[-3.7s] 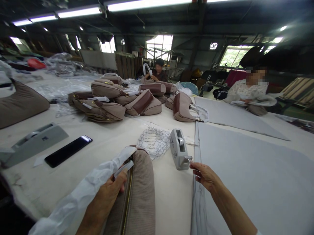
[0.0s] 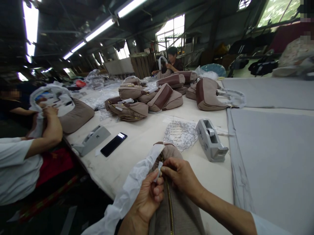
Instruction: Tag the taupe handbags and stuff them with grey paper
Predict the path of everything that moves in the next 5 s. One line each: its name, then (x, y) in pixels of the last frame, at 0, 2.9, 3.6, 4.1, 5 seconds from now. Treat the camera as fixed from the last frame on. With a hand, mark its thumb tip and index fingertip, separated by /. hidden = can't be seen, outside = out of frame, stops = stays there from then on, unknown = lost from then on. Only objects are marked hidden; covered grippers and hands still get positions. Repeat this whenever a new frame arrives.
taupe handbag with paper-wrapped strap: (172, 196) (179, 202) (185, 174) (180, 170) (182, 194)
left hand: (157, 171)/(159, 174) (179, 190)/(172, 163) (181, 165)/(182, 165) (182, 165)/(186, 165) (179, 160)/(187, 167)

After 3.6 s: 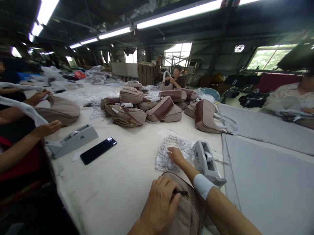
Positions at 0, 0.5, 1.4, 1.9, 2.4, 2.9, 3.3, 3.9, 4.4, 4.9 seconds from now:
taupe handbag with paper-wrapped strap: (181, 209) (177, 203) outside outside outside outside stops
small white zipper-pull sleeve: hidden hidden (190, 204) (177, 198) (165, 193) (169, 193) (170, 194) (170, 191) (169, 193) (182, 188)
left hand: (177, 196)/(178, 196) (180, 197)/(183, 198) (177, 191)/(185, 201) (179, 197)/(179, 197) (166, 190)/(165, 197) (169, 190)/(170, 187) (170, 190)/(171, 190) (170, 187)/(171, 188) (169, 189)/(169, 190) (186, 185)/(182, 190)
right hand: (167, 153)/(167, 152) (164, 154)/(165, 152) (196, 207)/(197, 206) (187, 199)/(182, 196) (187, 195)/(184, 194) (189, 195)/(185, 194) (190, 196)/(186, 195) (191, 196)/(187, 195) (190, 196)/(187, 194) (194, 192)/(188, 180)

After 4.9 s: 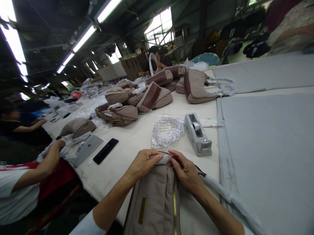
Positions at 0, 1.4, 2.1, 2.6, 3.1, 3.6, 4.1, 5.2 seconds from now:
taupe handbag with paper-wrapped strap: (155, 197) (152, 197) (151, 196) (151, 196) (151, 196) (149, 196) (150, 197) (152, 184)
small white zipper-pull sleeve: (162, 159) (157, 155) (156, 157) (153, 156) (153, 160) (154, 163) (154, 165) (152, 168)
left hand: (162, 156)/(164, 161) (158, 157)/(160, 156) (157, 157)/(156, 158) (153, 160)/(154, 159) (154, 163)/(157, 160) (154, 166)/(157, 164) (152, 166)/(157, 163) (156, 166)/(151, 174)
right hand: (174, 160)/(170, 152) (160, 157)/(157, 150) (160, 157)/(161, 153) (158, 159)/(161, 162) (161, 163)/(160, 166) (160, 160)/(156, 160) (158, 166)/(159, 168) (203, 136)/(205, 139)

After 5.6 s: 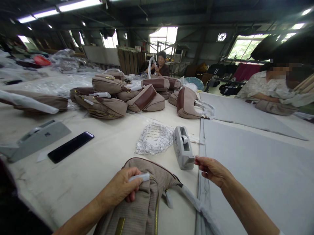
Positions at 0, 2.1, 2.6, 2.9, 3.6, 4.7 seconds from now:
taupe handbag with paper-wrapped strap: (136, 201) (143, 207) (141, 210) (137, 211) (130, 215) (138, 205)
small white zipper-pull sleeve: (140, 178) (144, 180) (145, 180) (142, 176) (138, 182) (139, 184)
left hand: (145, 178)/(139, 184) (141, 181)/(143, 183) (141, 181)/(143, 185) (141, 176)/(141, 181) (141, 182)/(138, 190) (143, 185)/(139, 199)

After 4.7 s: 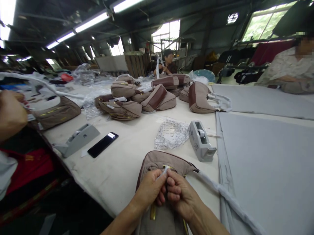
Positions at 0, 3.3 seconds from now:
taupe handbag with paper-wrapped strap: (163, 193) (134, 83)
right hand: (166, 167)/(170, 177) (209, 104)/(208, 104)

